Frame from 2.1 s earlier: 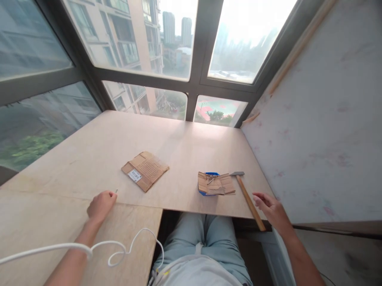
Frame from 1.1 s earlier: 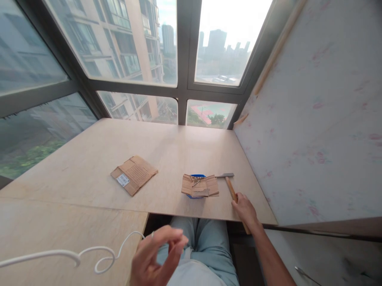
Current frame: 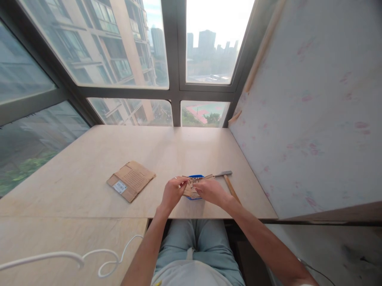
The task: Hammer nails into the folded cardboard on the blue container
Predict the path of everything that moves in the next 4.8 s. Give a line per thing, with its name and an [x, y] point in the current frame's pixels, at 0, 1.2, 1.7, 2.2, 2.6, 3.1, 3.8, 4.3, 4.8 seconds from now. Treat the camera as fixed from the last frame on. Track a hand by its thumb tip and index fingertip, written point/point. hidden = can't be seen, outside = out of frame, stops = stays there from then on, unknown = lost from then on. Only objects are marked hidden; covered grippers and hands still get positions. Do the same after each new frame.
small metal nail: [187, 182] [190, 182] [190, 182] [192, 179] [193, 177] [195, 179] stops
left hand: [186, 182]/[191, 181] [188, 184]/[191, 183] [188, 184]/[192, 182] [190, 180]/[193, 179] [191, 179]/[194, 179] [194, 182]/[196, 183] [193, 184]/[197, 185] stops
right hand: [197, 188]/[196, 190] [199, 189]/[201, 191] [199, 190]/[202, 193] [207, 177]/[205, 179] [200, 178]/[202, 179] [198, 179]/[201, 179] [199, 180]/[201, 180] stops

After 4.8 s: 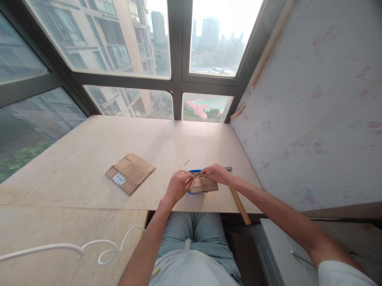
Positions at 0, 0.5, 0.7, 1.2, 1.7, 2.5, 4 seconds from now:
left hand: [192, 179]/[195, 180] [190, 179]/[194, 179] [190, 179]/[193, 180] [190, 179]/[193, 179] [189, 178]/[193, 179] [190, 174]/[194, 176] [190, 177]/[192, 168]
right hand: [201, 176]/[202, 174] [200, 174]/[201, 174] [200, 174]/[200, 175] [198, 175]/[198, 178] [195, 176]/[197, 176] [198, 173]/[199, 173] [224, 191]/[219, 192]

